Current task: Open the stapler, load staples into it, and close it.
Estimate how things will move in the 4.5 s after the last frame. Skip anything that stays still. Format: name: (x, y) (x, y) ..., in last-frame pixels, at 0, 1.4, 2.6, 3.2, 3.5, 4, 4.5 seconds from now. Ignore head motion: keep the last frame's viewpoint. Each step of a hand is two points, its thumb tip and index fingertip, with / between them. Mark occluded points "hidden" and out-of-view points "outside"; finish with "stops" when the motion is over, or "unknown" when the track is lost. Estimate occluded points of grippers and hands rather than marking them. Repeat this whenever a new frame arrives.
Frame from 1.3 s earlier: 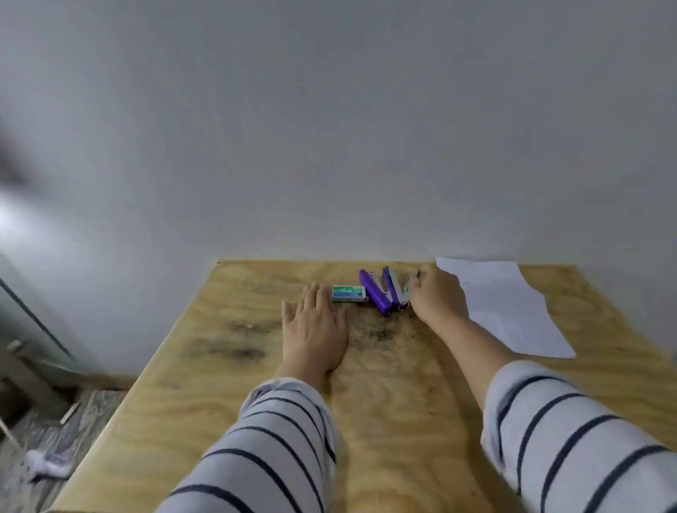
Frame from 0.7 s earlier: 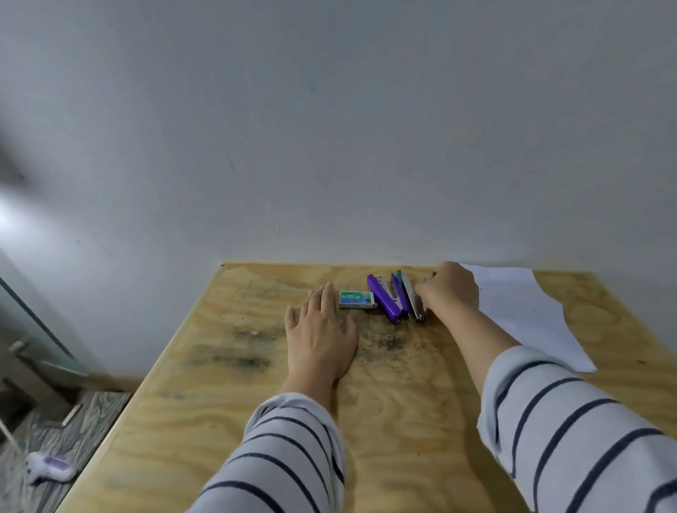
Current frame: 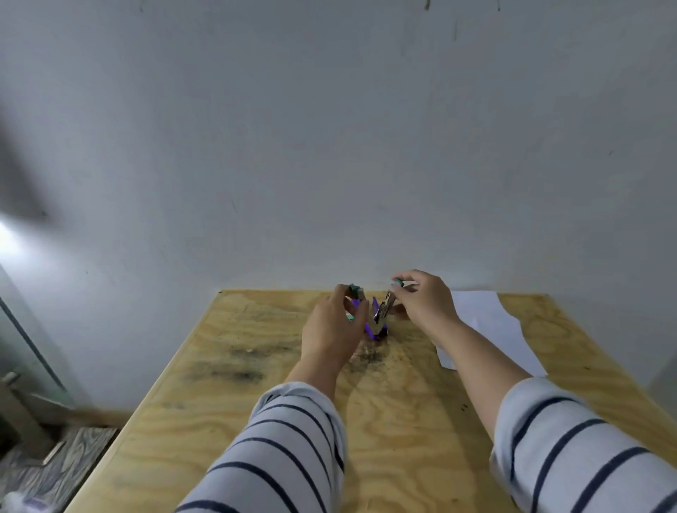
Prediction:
silver stapler with green tip: (381, 314) (363, 321) (376, 339) (372, 356) (370, 356) (361, 360) (357, 361)
left hand: (366, 297)/(356, 296) (383, 306)/(349, 344) (373, 348)/(371, 329) (366, 356)/(361, 351) (366, 358)/(361, 352) (359, 364)/(363, 353) (356, 360)/(356, 334)
right hand: (392, 283)/(392, 277) (388, 304)/(383, 305) (406, 324)/(402, 316) (405, 335)/(399, 328) (406, 349)/(393, 348) (378, 345)/(385, 350) (379, 349)/(393, 331)

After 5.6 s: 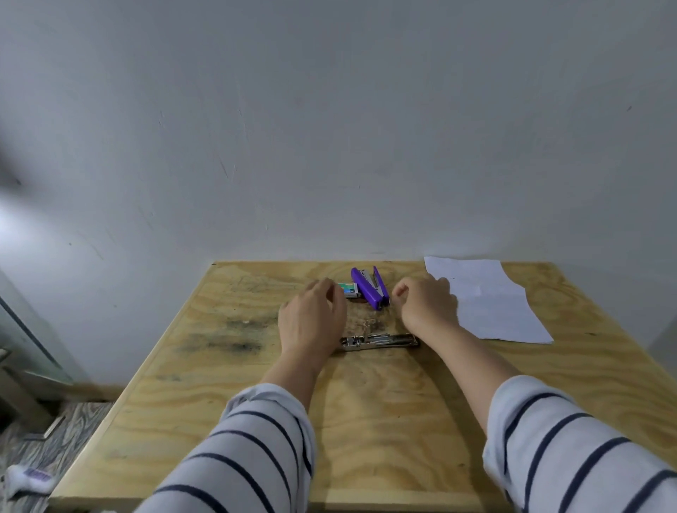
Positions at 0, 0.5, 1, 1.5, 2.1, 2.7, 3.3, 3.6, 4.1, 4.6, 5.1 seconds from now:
purple stapler: (370, 289) (376, 277) (385, 277) stops
green and blue staple box: (347, 290) (347, 288) (347, 303) (348, 308) stops
left hand: (336, 284)/(339, 296) (353, 290)/(348, 280) (346, 304)/(352, 291) (341, 311)/(344, 292) (340, 313)/(344, 294) (340, 312)/(343, 293) (340, 313)/(343, 293) (340, 310)/(338, 285) (379, 339)/(364, 322) (367, 340)/(364, 327) (367, 342)/(362, 329)
right hand: (400, 295)/(395, 294) (384, 285)/(381, 277) (359, 305)/(352, 288) (372, 309)/(365, 291) (373, 300)/(369, 297) (374, 301)/(388, 289) (368, 299)/(368, 296) (390, 301)/(388, 288) (389, 319)/(382, 305) (375, 334)/(372, 321) (372, 336)/(373, 320)

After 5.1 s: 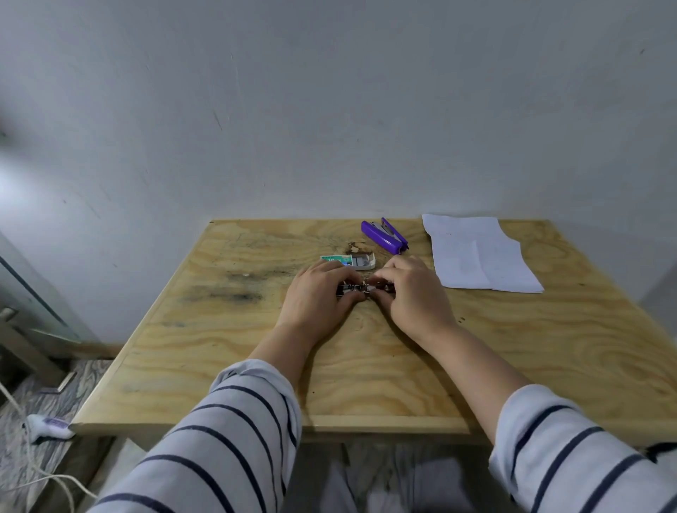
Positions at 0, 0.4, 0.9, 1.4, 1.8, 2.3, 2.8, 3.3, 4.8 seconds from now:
left hand: (364, 292)/(359, 280) (364, 291)/(360, 280) (362, 289)/(359, 278) (362, 288)/(357, 275) (362, 287)/(357, 274) (358, 287)/(356, 267) (355, 287)/(353, 269) (353, 289)/(341, 281) (357, 286)/(341, 273)
right hand: (369, 286)/(371, 271) (382, 292)/(371, 277) (407, 292)/(387, 281) (390, 284)/(385, 279) (393, 297)/(374, 275) (398, 296)/(372, 286) (390, 293)/(366, 274) (355, 278)/(376, 273) (370, 269)/(373, 267)

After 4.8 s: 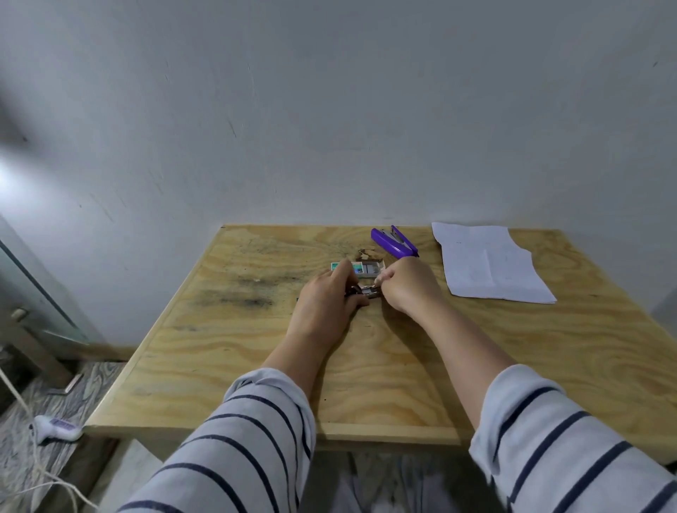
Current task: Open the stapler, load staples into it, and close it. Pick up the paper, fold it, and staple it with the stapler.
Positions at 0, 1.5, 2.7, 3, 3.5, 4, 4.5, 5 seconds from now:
silver stapler with green tip: (364, 291) (367, 293) (380, 295) (378, 293) (375, 294) (364, 293) (357, 283) (435, 249)
left hand: (368, 293)/(352, 280) (368, 294)/(353, 280) (377, 291)/(374, 289) (368, 293)/(367, 287) (374, 297)/(372, 283) (355, 294)/(340, 285) (341, 289)/(322, 278) (427, 259)/(423, 238)
right hand: (380, 277)/(383, 275) (391, 289)/(373, 278) (390, 296)/(391, 286) (392, 296)/(392, 284) (393, 296)/(391, 286) (396, 296)/(391, 283) (399, 283)/(392, 271) (430, 235)/(424, 243)

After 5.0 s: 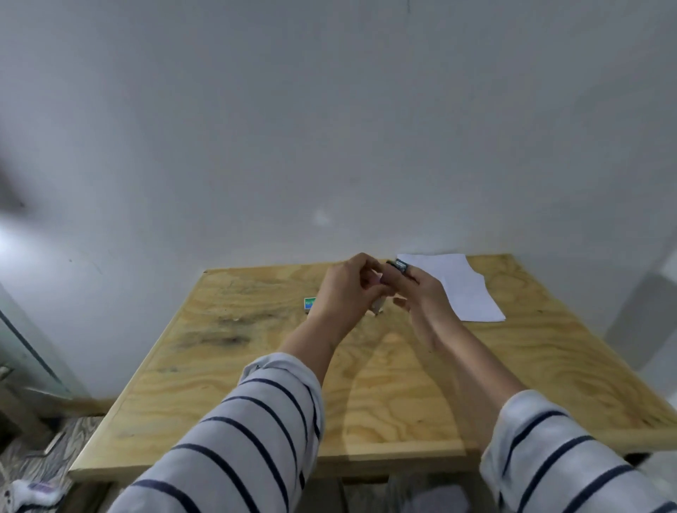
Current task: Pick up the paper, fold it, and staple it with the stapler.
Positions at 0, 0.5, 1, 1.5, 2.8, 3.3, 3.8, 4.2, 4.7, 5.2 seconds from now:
silver stapler with green tip: (389, 279) (460, 300) (466, 303) (446, 272) (391, 261) (383, 263) (373, 268) (380, 256) (382, 257) (397, 269)
white sheet of paper: (458, 286) (437, 287) (446, 293) (406, 253) (353, 230) (354, 248) (355, 287) (356, 257) (345, 237) (294, 267)
left hand: (383, 289)/(379, 270) (416, 282)/(405, 261) (434, 263)/(426, 259) (388, 240)/(377, 247) (370, 256)/(356, 243) (347, 236)/(298, 221) (365, 280)/(352, 266) (367, 259)/(361, 209) (324, 257)/(323, 232) (260, 286)/(270, 253)
right hand: (382, 267)/(380, 275) (464, 273)/(458, 282) (459, 276)/(455, 289) (423, 261)/(432, 262) (387, 260)/(378, 263) (382, 263)/(375, 267) (372, 275)/(381, 276) (378, 260)/(379, 264) (380, 250)/(375, 260) (399, 277)/(398, 280)

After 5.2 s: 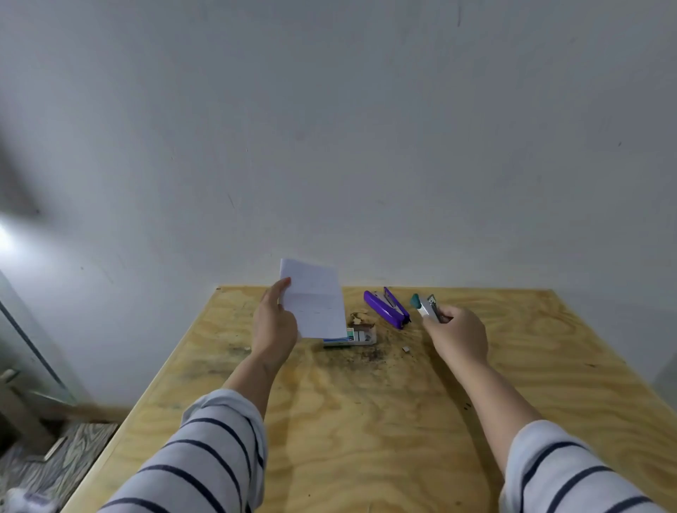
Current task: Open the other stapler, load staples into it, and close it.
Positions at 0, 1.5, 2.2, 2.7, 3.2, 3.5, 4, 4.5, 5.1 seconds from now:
purple stapler: (387, 309) (376, 293) (368, 301) (369, 304) (377, 332) (375, 356) (362, 367) (360, 370) (367, 368)
white sheet of paper: (313, 299) (287, 311) (280, 329) stops
left hand: (275, 315)/(288, 279) (305, 312)/(307, 304) (364, 282)/(365, 285) (304, 305)/(313, 281) (364, 329)/(372, 318) (372, 358)/(365, 351) (365, 365)/(357, 358) (366, 361)/(358, 354) (361, 362)/(361, 354)
right hand: (428, 315)/(426, 318) (377, 308)/(396, 285) (382, 272)/(376, 274) (430, 299)/(407, 297) (402, 316)/(385, 312) (416, 339)/(397, 329) (378, 353)/(387, 351) (378, 348)/(379, 357) (407, 328)/(409, 347)

